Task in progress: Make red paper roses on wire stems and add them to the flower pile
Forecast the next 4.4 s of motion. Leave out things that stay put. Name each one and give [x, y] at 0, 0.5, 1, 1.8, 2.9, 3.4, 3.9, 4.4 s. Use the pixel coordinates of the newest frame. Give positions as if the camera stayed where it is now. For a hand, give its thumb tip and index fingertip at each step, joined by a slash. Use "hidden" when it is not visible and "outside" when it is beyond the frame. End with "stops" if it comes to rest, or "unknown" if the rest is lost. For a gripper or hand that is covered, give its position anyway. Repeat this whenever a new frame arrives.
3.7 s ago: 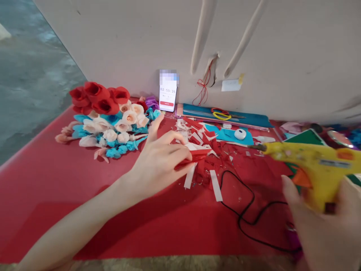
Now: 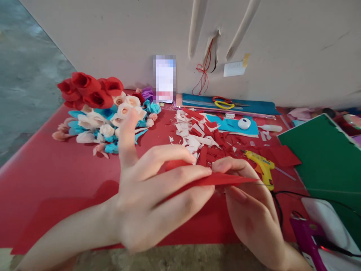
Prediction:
red paper rose on wire stem: [214, 179] [212, 179] [211, 175] [207, 180] [215, 186] [222, 174] [216, 173] [216, 169]
left hand: [194, 183]/[206, 191] [195, 180]/[206, 189] [201, 176]/[202, 184] [202, 194]/[208, 160] [198, 187]/[205, 192] [187, 181]/[212, 179] [187, 177]/[201, 179] [187, 171]/[196, 181]
right hand: [230, 182]/[222, 174] [238, 181]/[230, 175] [238, 181]/[232, 165] [221, 200]/[220, 192] [222, 196]/[223, 186] [233, 187]/[236, 174] [229, 191]/[237, 180] [233, 188]/[241, 174]

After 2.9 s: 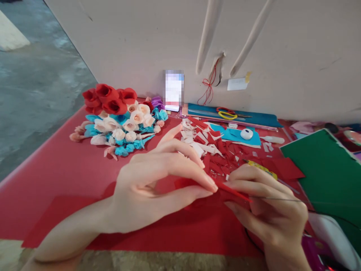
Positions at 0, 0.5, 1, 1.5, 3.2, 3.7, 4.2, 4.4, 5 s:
red paper rose on wire stem: [220, 188] [226, 178] [221, 177] [221, 173] [210, 164] [202, 179] [194, 182] [187, 166] [194, 167]
left hand: [206, 187]/[213, 189] [197, 181]/[218, 180] [195, 180]/[207, 181] [197, 173]/[204, 182] [206, 163]/[215, 146] [213, 184]/[226, 165] [213, 194]/[219, 177] [210, 185]/[212, 162] [214, 181]/[217, 163]
right hand: [225, 199]/[226, 189] [235, 192]/[238, 178] [231, 196]/[239, 182] [235, 193]/[242, 178] [233, 170]/[235, 158] [224, 177]/[223, 171] [223, 184]/[220, 175] [216, 187]/[219, 170] [215, 180]/[215, 169]

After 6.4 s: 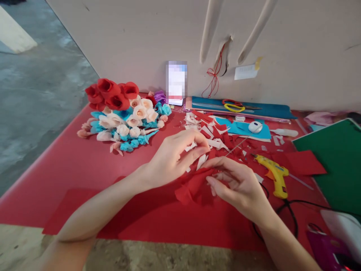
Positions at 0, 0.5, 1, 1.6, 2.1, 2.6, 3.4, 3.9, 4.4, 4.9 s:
red paper rose on wire stem: [195, 187] [209, 214] [284, 241] [214, 189] [203, 182] [205, 176] [211, 175] [213, 179] [212, 188] [214, 210]
left hand: [205, 149]/[205, 153] [188, 123]/[189, 130] [192, 139]/[182, 148] [201, 142]/[196, 147] unknown
right hand: [207, 177]/[204, 170] [220, 192]/[214, 185] [301, 210]/[289, 208] [229, 172]/[225, 167] [217, 177]/[214, 169] [217, 176]/[212, 168] [219, 178]/[212, 171] [216, 179]/[208, 177] [212, 180]/[207, 176] [222, 192]/[216, 189]

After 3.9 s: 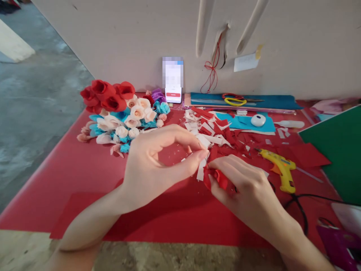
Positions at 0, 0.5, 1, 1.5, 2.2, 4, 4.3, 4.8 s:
red paper rose on wire stem: [216, 178] [214, 187] [218, 212] [206, 209] [208, 201] [227, 212] [227, 199] [229, 203]
left hand: [200, 151]/[203, 155] [186, 122]/[185, 128] [191, 133]/[195, 118] [205, 142]/[219, 135] [174, 108]/[210, 99] [192, 124]/[226, 95] [191, 129]/[201, 111] [203, 146]/[207, 146]
right hand: [219, 177]/[210, 176] [215, 179]/[209, 175] [225, 192]/[219, 189] [226, 206]/[222, 206] [224, 187]/[221, 184] [246, 202]/[245, 195] [252, 185]/[247, 179] [247, 190]/[242, 185]

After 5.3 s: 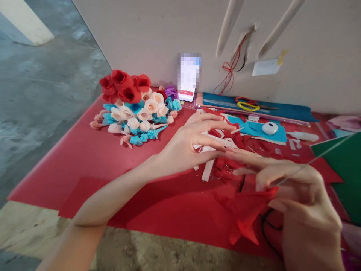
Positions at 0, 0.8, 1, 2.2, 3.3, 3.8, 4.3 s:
red paper rose on wire stem: hidden hidden hidden [231, 166] [233, 165] [223, 155] [220, 145]
left hand: [225, 152]/[229, 156] [210, 136]/[204, 140] [207, 140]/[196, 138] [238, 172]/[244, 161] [236, 171]/[250, 160] [230, 156]/[231, 142] [223, 148]/[223, 132]

